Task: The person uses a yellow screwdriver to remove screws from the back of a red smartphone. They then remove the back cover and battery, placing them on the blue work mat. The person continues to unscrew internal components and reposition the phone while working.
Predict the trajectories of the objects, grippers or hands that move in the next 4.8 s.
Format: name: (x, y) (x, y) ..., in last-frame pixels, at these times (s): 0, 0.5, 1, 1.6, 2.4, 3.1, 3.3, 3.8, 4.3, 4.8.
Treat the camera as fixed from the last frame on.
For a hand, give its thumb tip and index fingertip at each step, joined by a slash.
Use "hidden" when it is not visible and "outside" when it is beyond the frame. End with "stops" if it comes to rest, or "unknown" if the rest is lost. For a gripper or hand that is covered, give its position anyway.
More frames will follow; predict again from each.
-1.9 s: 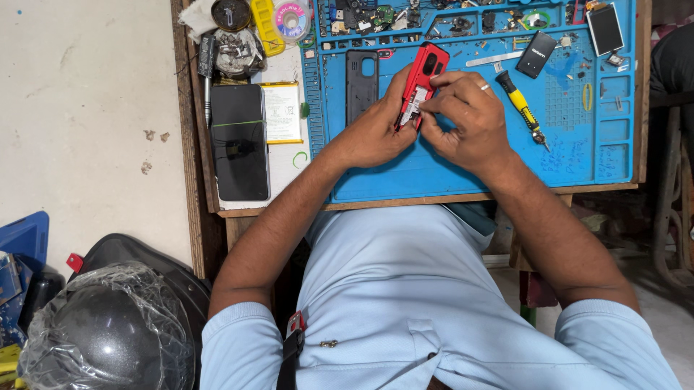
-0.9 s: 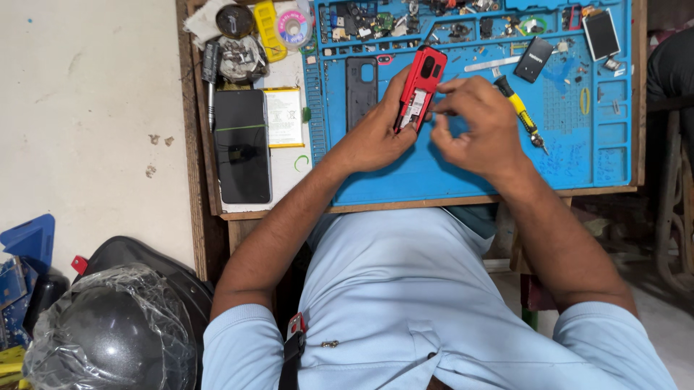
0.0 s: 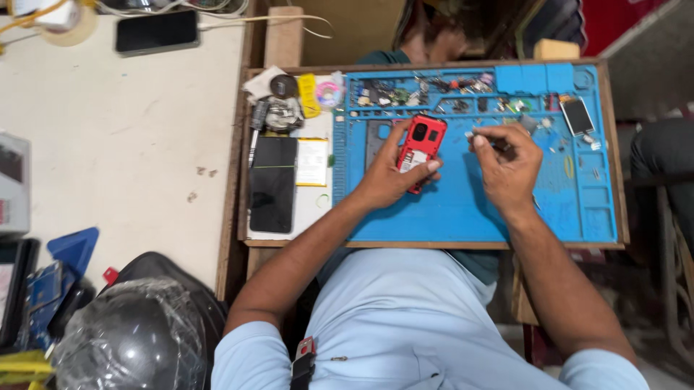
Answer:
red keypad phone: (419, 151) (430, 154) (433, 151) (434, 149) (436, 152) (434, 146) (434, 148) (427, 152) (426, 155) (422, 155)
small metal blade: (470, 134) (455, 132) (456, 131) hidden hidden hidden hidden (450, 134) stops
left hand: (433, 163)/(422, 124) (445, 168)/(439, 131) (448, 175)/(437, 124) (445, 171)/(437, 124) (451, 180)/(436, 119) (450, 166)/(439, 122) (452, 169)/(438, 121) (445, 175)/(435, 131) (446, 179)/(438, 141) (444, 176)/(438, 139)
right hand: (477, 134)/(477, 129) (464, 136)/(464, 132) (463, 135)/(463, 135) (458, 136)/(465, 131) (457, 131)/(460, 127) (455, 132)/(457, 128) (456, 129)/(457, 128) (453, 135)/(454, 133) stops

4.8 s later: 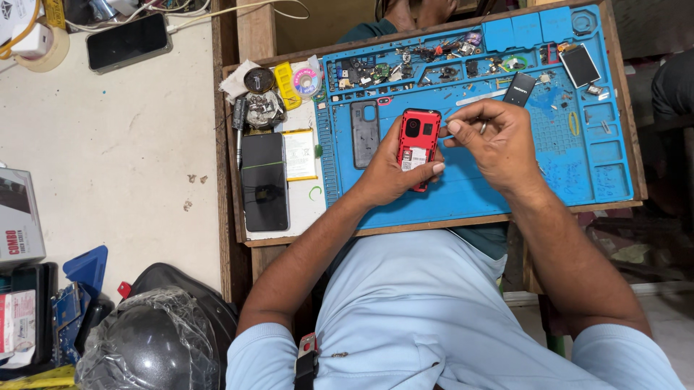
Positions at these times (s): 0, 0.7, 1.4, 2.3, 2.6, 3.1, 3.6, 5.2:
red keypad phone: (418, 147) (429, 145) (424, 149) (415, 147) (417, 142) (399, 159) (384, 161) (423, 160)
left hand: (442, 166)/(432, 128) (448, 167)/(430, 115) (445, 171)/(436, 133) (432, 155)/(427, 122) (391, 123)/(429, 117) (383, 121)/(406, 158) (377, 119)/(395, 165) (416, 151)/(413, 134)
right hand: (452, 124)/(451, 120) (452, 124)/(456, 119) (457, 126)/(455, 124) (457, 117)/(452, 113) (460, 118)/(458, 111) (459, 121)/(458, 114) (458, 122)/(456, 117) (456, 153)/(458, 135)

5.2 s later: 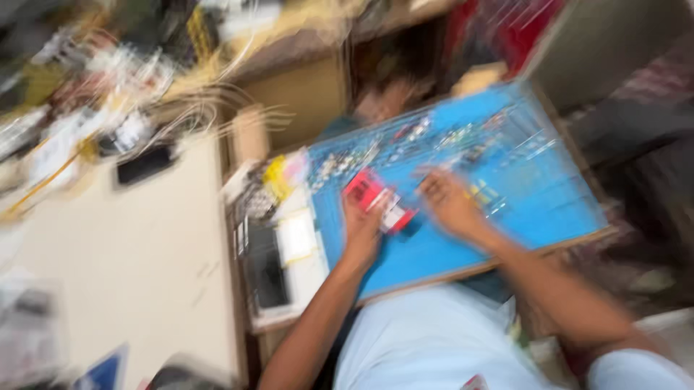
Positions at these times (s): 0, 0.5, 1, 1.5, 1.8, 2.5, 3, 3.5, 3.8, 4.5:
red keypad phone: (380, 202) (352, 179) (355, 179) (353, 179) (355, 182) (357, 183) (361, 184) (340, 184) stops
small metal blade: hidden (381, 173) (382, 182) (376, 180) (378, 182) (384, 188) (387, 192) (379, 198) (363, 211) (361, 214)
left hand: (372, 195)/(366, 178) (359, 179)/(346, 162) (362, 180)/(348, 164) (365, 183)/(344, 163) (367, 184)/(345, 164) (367, 185)/(344, 159) (372, 188)/(359, 163) (346, 179)/(340, 157) stops
right hand: (407, 191)/(405, 175) (391, 171)/(390, 167) (391, 183)/(390, 177) (385, 183)/(386, 178) (384, 182)/(386, 178) (385, 184)/(383, 178) (394, 191)/(392, 189) (388, 192)/(387, 188) (376, 211)/(374, 208) (372, 217)/(372, 213)

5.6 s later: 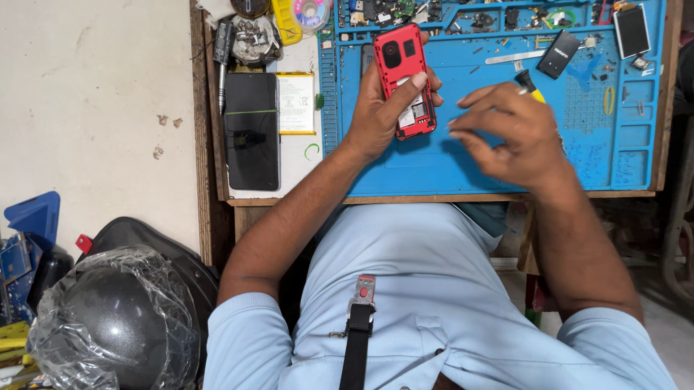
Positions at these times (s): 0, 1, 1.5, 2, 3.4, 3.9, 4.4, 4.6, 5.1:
red keypad phone: (404, 81) (420, 93) (415, 89) stops
yellow and black screwdriver: (538, 101) (552, 74) (499, 99) (494, 102) (493, 109) (491, 102) (485, 99) (490, 98) (493, 98)
small metal blade: (451, 128) (487, 119) stops
left hand: (420, 79)/(421, 39) (435, 95)/(418, 43) (429, 86)/(407, 39) (429, 84)/(405, 41) (425, 82)/(401, 40) stops
right hand: (455, 133)/(456, 127) (533, 89)/(583, 39) (483, 106)/(540, 88) (474, 112)/(520, 88) (472, 119)/(531, 105) (474, 116)/(519, 101) (478, 115)/(523, 95) (475, 107)/(525, 87) (476, 113)/(526, 91)

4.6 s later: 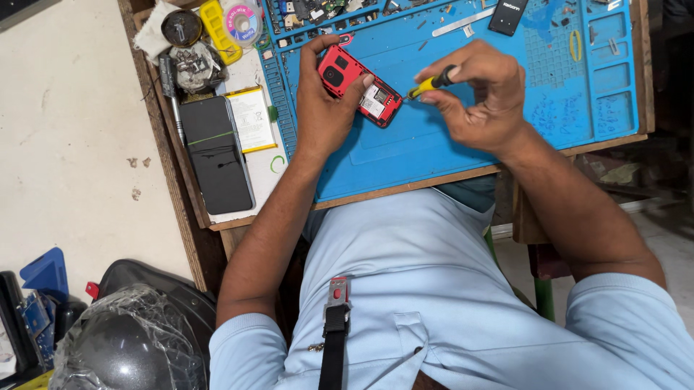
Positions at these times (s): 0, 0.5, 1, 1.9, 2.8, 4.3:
red keypad phone: (360, 86) (360, 85) (360, 85) (358, 82) (378, 85) (374, 100)
yellow and black screwdriver: (430, 83) (432, 83) (433, 74) (434, 77) (452, 83) (516, 52)
left hand: (369, 78)/(337, 41) (370, 77)/(338, 40) (369, 77)/(337, 40) (364, 79)/(332, 43) (385, 78)/(352, 36) (386, 74)/(358, 55)
right hand: (416, 96)/(453, 68) (417, 102)/(452, 72) (429, 86)/(460, 61) (424, 93)/(459, 65) (444, 94)/(481, 64) (504, 63)/(503, 37)

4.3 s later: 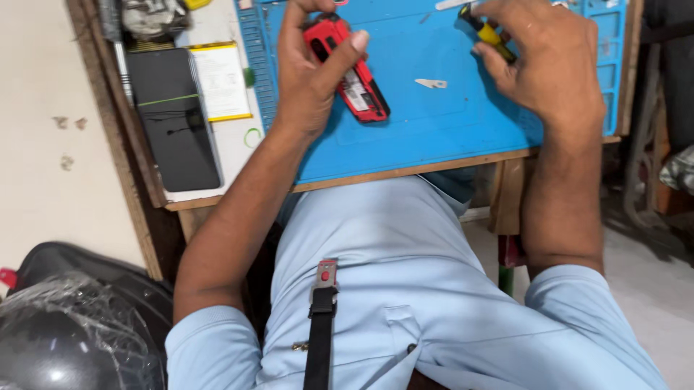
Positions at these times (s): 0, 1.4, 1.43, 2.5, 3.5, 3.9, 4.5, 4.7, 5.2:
red keypad phone: (347, 69) (354, 75) (355, 75) (356, 60) (407, 72) (406, 67) (394, 71) (400, 75) (408, 87)
yellow and black screwdriver: (493, 39) (476, 60) stops
left hand: (364, 40)/(333, 13) (381, 55)/(340, 37) (381, 55)/(341, 38) (322, 56)/outside (423, 110)/(410, 15) (426, 99)/(398, 39) (418, 91)/(392, 55) (416, 89)/(394, 56) (409, 102)/(398, 74)
right hand: (482, 49)/(487, 19) (395, 103)/(381, 71) (395, 104)/(381, 71) (376, 114)/(389, 43) (437, 64)/(435, 25) (431, 65)/(429, 28) (428, 69)/(418, 40) (433, 72)/(417, 46) (441, 92)/(419, 67)

